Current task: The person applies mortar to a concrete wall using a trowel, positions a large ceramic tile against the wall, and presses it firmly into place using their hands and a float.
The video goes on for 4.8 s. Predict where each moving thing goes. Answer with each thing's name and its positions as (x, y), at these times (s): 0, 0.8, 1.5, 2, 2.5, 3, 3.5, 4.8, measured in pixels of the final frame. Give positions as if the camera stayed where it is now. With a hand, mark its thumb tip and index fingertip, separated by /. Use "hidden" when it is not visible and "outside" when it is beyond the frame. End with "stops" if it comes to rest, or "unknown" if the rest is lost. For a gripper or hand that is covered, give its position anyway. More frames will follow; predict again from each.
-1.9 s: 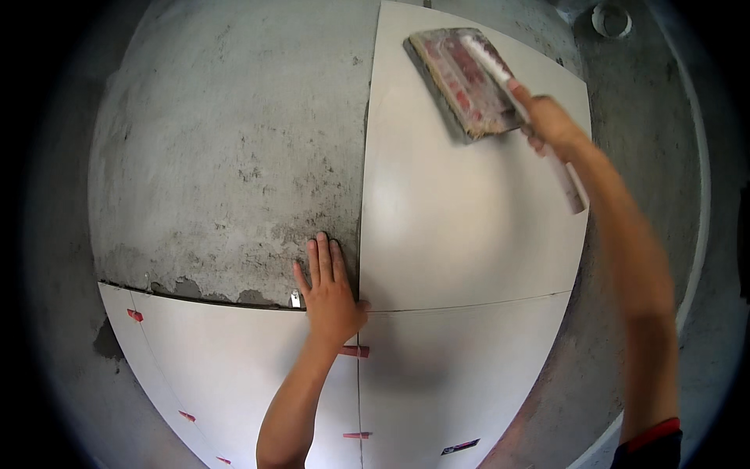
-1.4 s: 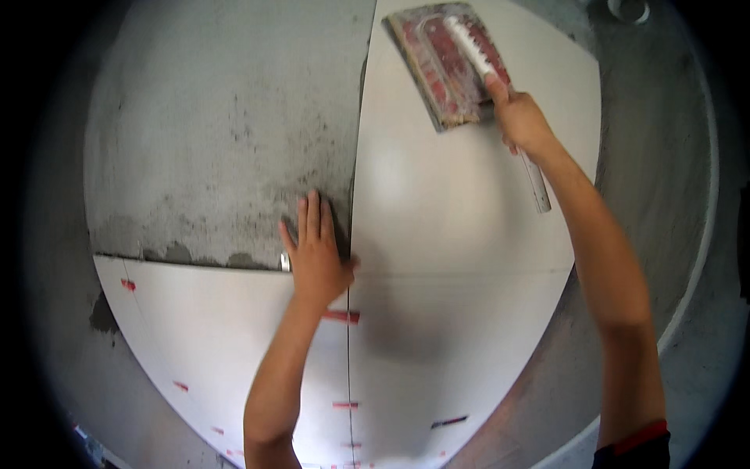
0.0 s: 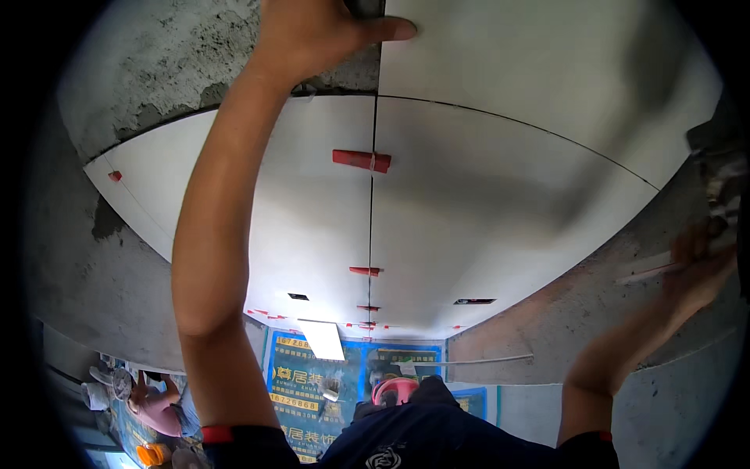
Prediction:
red rubber float with white handle: (720, 158) (721, 162) (555, 76) (590, 79) (521, 149) (465, 399) (459, 401) (603, 14)
left hand: (391, 25)/outside (377, 83)/outside (319, 63)/outside (376, 85)/outside (391, 38)/outside (569, 212)/(589, 173) (556, 199)/(580, 158) (438, 160)/(410, 102)
right hand: (727, 225)/(701, 208) (739, 235)/(709, 211) (596, 99)/(571, 140) (629, 153)/(595, 168) (512, 220)/(506, 216) (456, 411)/(457, 418) (452, 421)/(450, 431) (658, 166)/(625, 171)

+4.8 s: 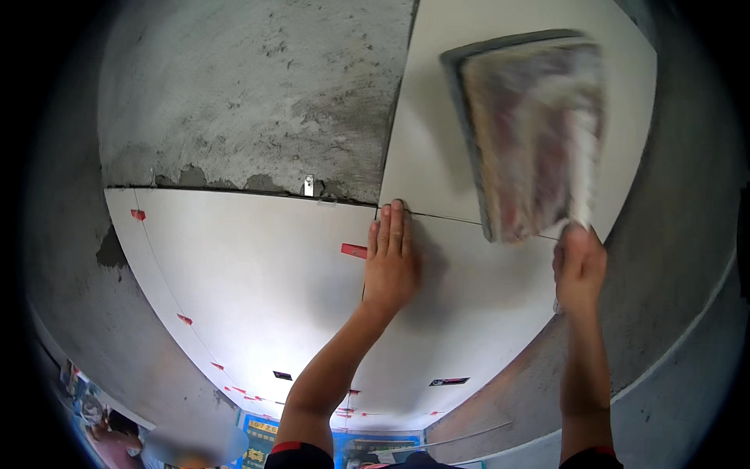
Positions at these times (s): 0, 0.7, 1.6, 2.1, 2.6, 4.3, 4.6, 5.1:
red rubber float with white handle: (530, 135) (484, 334) (551, 382) (596, 150) (651, 199) outside outside outside
left hand: (422, 253)/(404, 210) (414, 250)/(402, 203) (433, 259)/(413, 215) (436, 260)/(414, 215) (431, 257)/(405, 212) unknown
right hand: (568, 227)/(553, 239) (497, 374)/(500, 381) (573, 417)/(557, 422) (599, 191)/(584, 200) (643, 231)/(626, 224) outside outside outside

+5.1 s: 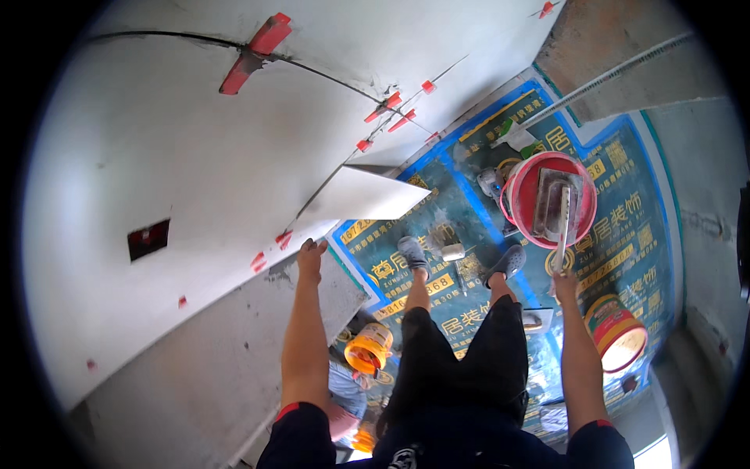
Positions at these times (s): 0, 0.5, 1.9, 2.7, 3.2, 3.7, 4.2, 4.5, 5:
red rubber float with white handle: (559, 208) (549, 222) stops
left hand: (324, 246)/(312, 244) (344, 221)/(341, 215) unknown
right hand: (550, 272)/(557, 270) (477, 334)/(475, 337) unknown

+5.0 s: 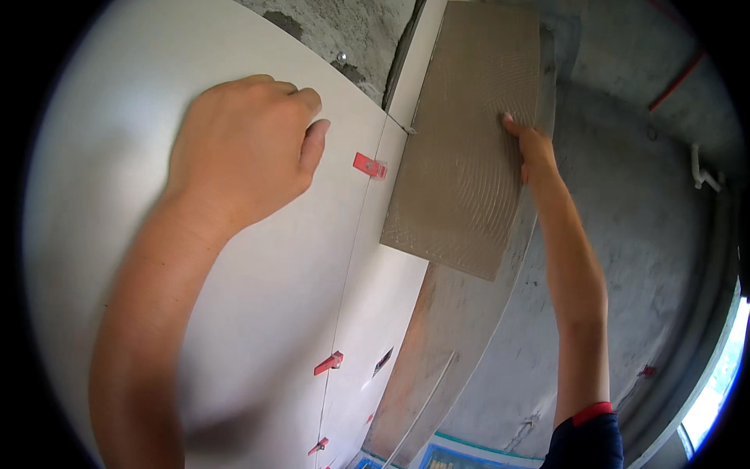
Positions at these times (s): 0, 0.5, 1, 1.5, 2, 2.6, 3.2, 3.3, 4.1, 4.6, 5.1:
narrow cut ceramic tile: (469, 141) (472, 136) (477, 139) (482, 139) (482, 208) (445, 389) outside outside outside outside outside
left hand: (308, 119)/(281, 132) (305, 126)/(283, 137) (313, 119)/(289, 128) (306, 122)/(286, 129) (307, 123)/(288, 129) (508, 395)/(474, 307) outside outside outside outside outside
right hand: (505, 115)/(516, 128) (504, 113)/(521, 128) (504, 110)/(521, 121) (509, 113)/(524, 122) (522, 233)/(523, 230) (454, 461)/(436, 453) outside outside outside outside outside

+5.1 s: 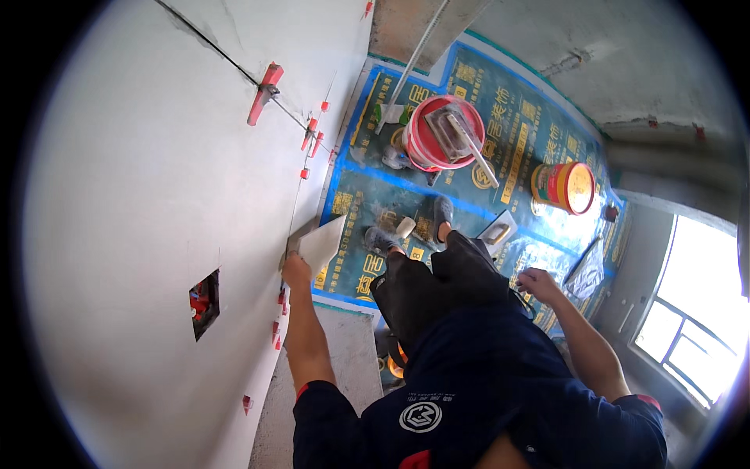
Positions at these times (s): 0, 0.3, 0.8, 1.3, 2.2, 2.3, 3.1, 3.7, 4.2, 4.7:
red rubber float with white handle: (454, 134) (454, 134) (436, 138) (475, 94) hidden hidden hidden hidden hidden hidden
left hand: (301, 260)/(296, 259) (293, 267)/(294, 269) (385, 332)/(373, 345) (167, 393)/(132, 421) unknown
right hand: (520, 274)/(519, 278) (504, 210)/(505, 214) (452, 169)/(453, 168) (528, 125)/(523, 123) unknown

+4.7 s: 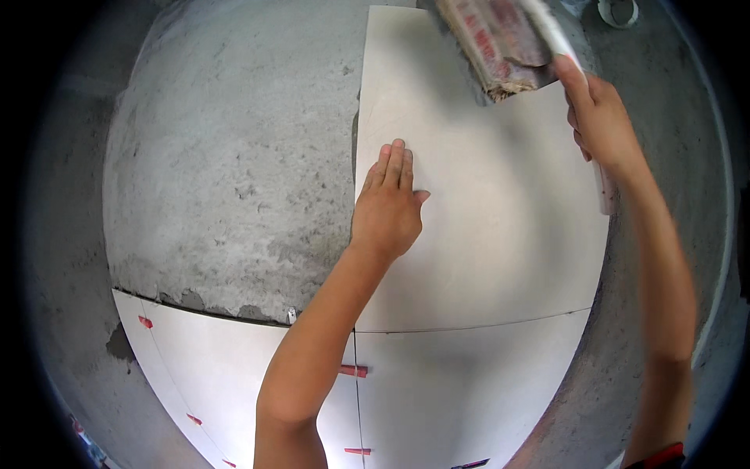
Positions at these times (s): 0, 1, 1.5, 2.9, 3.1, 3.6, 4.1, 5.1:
red rubber float with white handle: (502, 42) (572, 104) (562, 88) (493, 218) (494, 235) (630, 235) (492, 254) (479, 289)
left hand: (422, 190)/(406, 154) (402, 187)/(397, 150) (408, 189)/(405, 153) (360, 305)/(319, 254) (373, 319)/(324, 262) (369, 321)/(322, 257) (357, 291)/(316, 237) (363, 319)/(315, 257)
right hand: (553, 68)/(560, 113) (603, 123)/(596, 159) (599, 104)/(595, 140) (518, 250)/(518, 285) (518, 267)/(514, 300) (655, 283)/(629, 276) (520, 279)/(510, 312) (493, 324)/(495, 353)

